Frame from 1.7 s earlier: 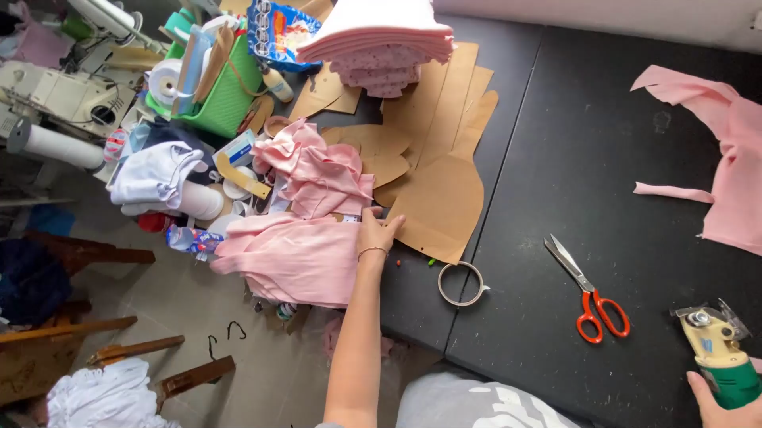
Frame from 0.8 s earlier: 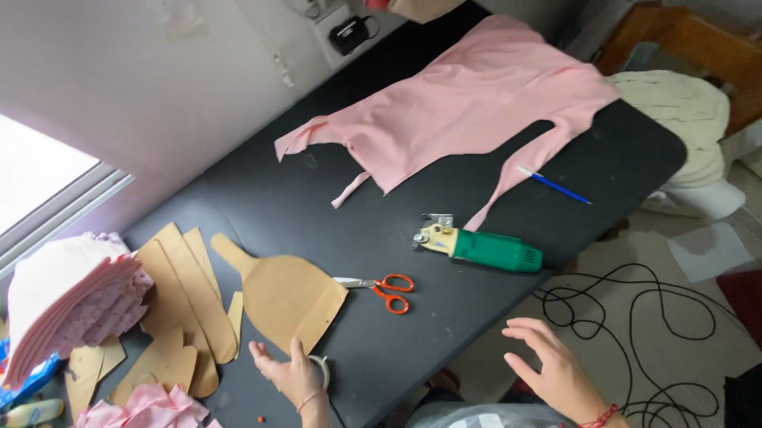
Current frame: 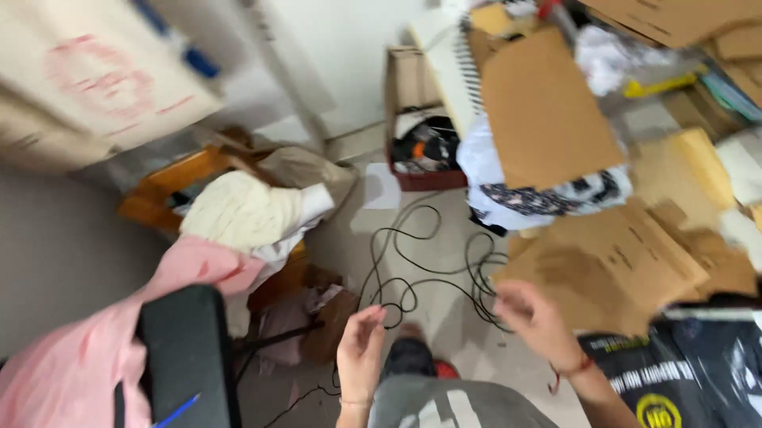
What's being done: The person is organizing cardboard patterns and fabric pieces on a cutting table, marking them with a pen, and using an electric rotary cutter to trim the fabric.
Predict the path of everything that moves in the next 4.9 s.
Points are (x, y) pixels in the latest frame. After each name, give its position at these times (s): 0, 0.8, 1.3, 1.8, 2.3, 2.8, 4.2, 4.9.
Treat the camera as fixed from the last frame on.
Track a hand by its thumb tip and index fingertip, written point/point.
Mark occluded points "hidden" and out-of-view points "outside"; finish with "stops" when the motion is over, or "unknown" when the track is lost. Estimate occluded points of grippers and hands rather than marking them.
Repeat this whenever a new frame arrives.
large brown cardboard pattern sheet: (548, 109) (587, 59) (710, 32) outside stops
stack of small rectangular cardboard patterns: hidden hidden hidden hidden hidden (531, 37) (535, 5) (551, 33)
left hand: (378, 326)/(378, 311) (486, 90)/(492, 92) (488, 53)/(491, 59) (501, 62)/(530, 45) (515, 65)/(542, 56) (522, 19)/(538, 29) (513, 15)/(534, 14) (541, 18)/(551, 35)
right hand: (498, 310)/(498, 288) (673, 138)/(682, 131) (725, 103)/(740, 90) (577, 86)/(601, 83) (536, 55)/(551, 57) (532, 55)/(538, 55) (529, 12)/(541, 21) (545, 47)/(554, 55)

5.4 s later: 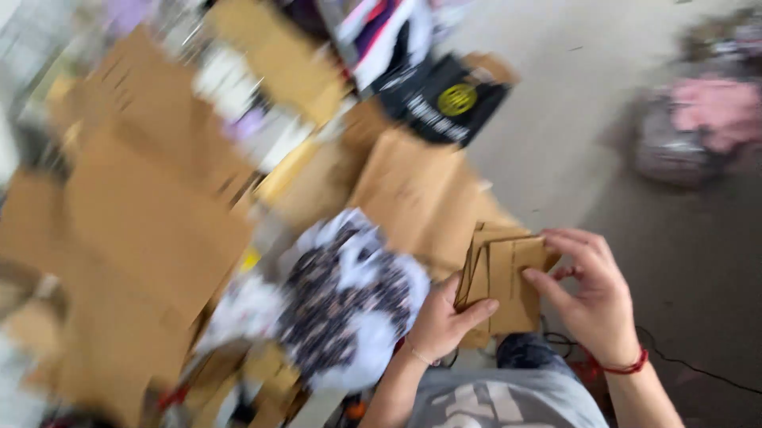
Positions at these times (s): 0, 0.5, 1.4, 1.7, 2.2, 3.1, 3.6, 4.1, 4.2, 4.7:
stack of small rectangular cardboard patterns: (506, 283) outside outside outside outside outside outside outside outside outside
left hand: (496, 303)/(490, 280) outside outside outside outside outside outside outside outside outside
right hand: (534, 276)/(547, 240) outside outside outside outside outside outside outside outside outside

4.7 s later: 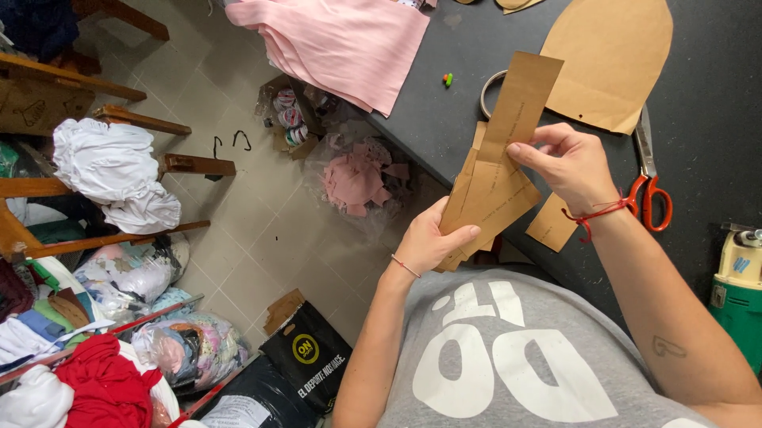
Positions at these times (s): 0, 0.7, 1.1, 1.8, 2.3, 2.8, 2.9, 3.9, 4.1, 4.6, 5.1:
stack of small rectangular cardboard patterns: (482, 204) (412, 203) (368, 204) (427, 177) (465, 176) (480, 190) (485, 190) (428, 181) (420, 182) (383, 189) (427, 189)
long folded cardboard strip: (510, 137) (516, 104) (430, 120) stops
left hand: (475, 229)/(473, 204) (416, 222)/(407, 203) (366, 219)/(367, 202) (447, 192)/(430, 168) (473, 186)/(464, 164) (488, 198)/(478, 181) (512, 203)/(488, 183) (442, 192)/(422, 178) (433, 192)/(413, 178) (401, 193)/(378, 185) (456, 200)/(433, 187)
right hand: (514, 146)/(528, 142) (526, 101)/(532, 104) (454, 101)/(443, 113) (594, 156)/(600, 150) (552, 208)/(550, 202) (584, 183)/(622, 145) (523, 192)/(538, 182) (561, 193)/(552, 201) (561, 191)/(550, 200) (522, 180)/(513, 183) (473, 181)/(482, 181)

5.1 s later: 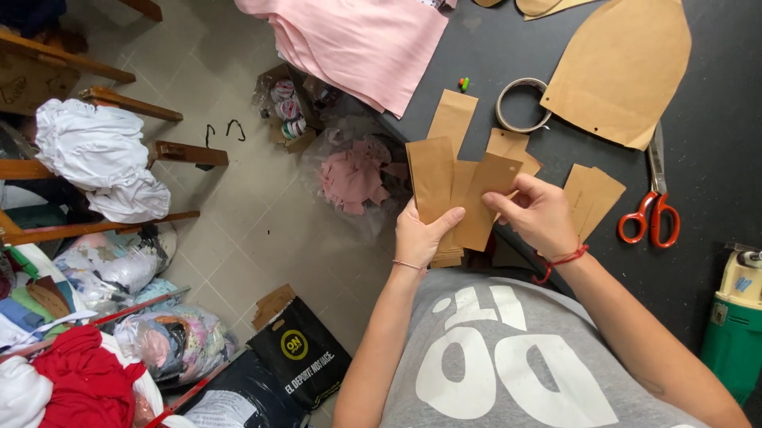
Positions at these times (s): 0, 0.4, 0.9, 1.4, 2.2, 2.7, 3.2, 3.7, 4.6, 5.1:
stack of small rectangular cardboard patterns: (441, 196) (421, 191) (445, 196) (436, 199) (452, 204) (511, 190) (509, 198) (514, 208) (511, 210) (525, 219)
left hand: (471, 209)/(446, 194) (448, 203)/(424, 192) (480, 211)/(455, 196) (441, 197)/(444, 188) (464, 205)/(456, 194) (544, 212)/(526, 188) (530, 210)/(529, 186) (544, 203)/(534, 184) (529, 203)/(534, 192) (550, 218)/(534, 195)
right hand: (489, 191)/(498, 192) (545, 209)/(550, 205) (601, 233)/(589, 225) (543, 207)/(532, 214) (521, 198)/(531, 205) (592, 221)/(584, 206) (623, 239)/(595, 228) (661, 192)/(664, 195) (642, 194)/(648, 194) (586, 215)/(587, 212)

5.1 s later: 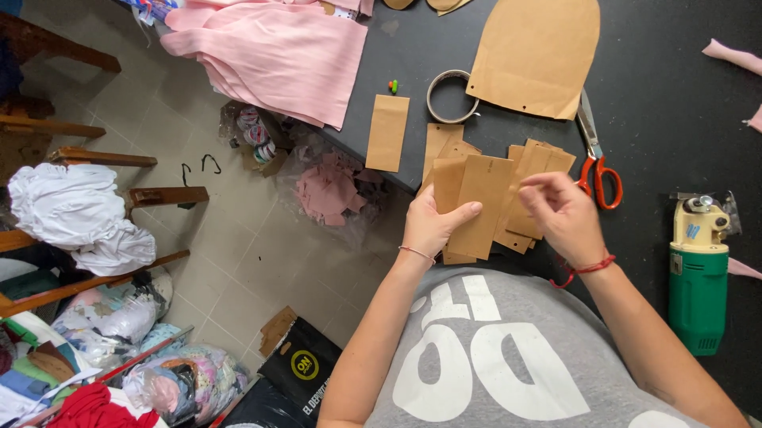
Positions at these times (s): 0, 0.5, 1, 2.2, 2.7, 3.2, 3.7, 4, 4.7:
stack of small rectangular cardboard patterns: (468, 208) (472, 213) (448, 216) (368, 225) (362, 211) (515, 191) (515, 191) (515, 191) (525, 190)
small labelled cardboard strip: hidden hidden hidden (385, 217) (402, 184) (395, 141) (396, 147) stops
left hand: (479, 205)/(466, 184) (480, 212)/(466, 194) (444, 194)/(437, 177) (353, 205)/(344, 206) (340, 196)/(336, 183) (322, 207)/(310, 210) (409, 205)/(404, 201) (447, 192)/(429, 171) (505, 185)/(493, 185)
right hand: (520, 194)/(522, 190) (520, 196)/(533, 186) (563, 198)/(547, 209) (399, 164)/(376, 159) (396, 190)/(386, 196) (398, 153)/(388, 153) (457, 182)/(463, 179) (532, 195)/(539, 189) (551, 205)/(569, 179)

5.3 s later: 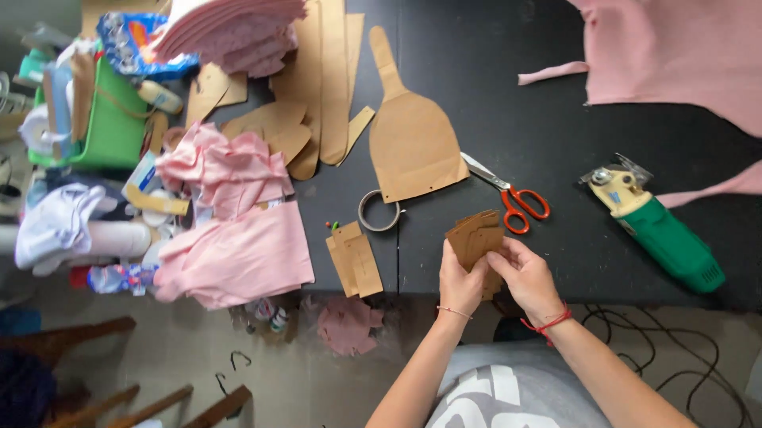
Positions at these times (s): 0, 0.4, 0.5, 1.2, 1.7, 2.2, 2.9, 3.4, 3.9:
stack of small rectangular cardboard patterns: (476, 244) (529, 282) (565, 297) outside hidden hidden hidden hidden hidden
left hand: (489, 255)/(472, 237) (521, 285)/(484, 240) (547, 294)/(520, 249) outside outside (659, 412)/(655, 372) (367, 269)/(323, 264) (366, 267)/(335, 261) (359, 257)/(338, 250)
right hand: (490, 255)/(494, 236) (560, 286)/(551, 283) (593, 306)/(585, 298) outside outside outside (519, 258)/(509, 252) (505, 227)/(495, 224) (516, 271)/(510, 262)

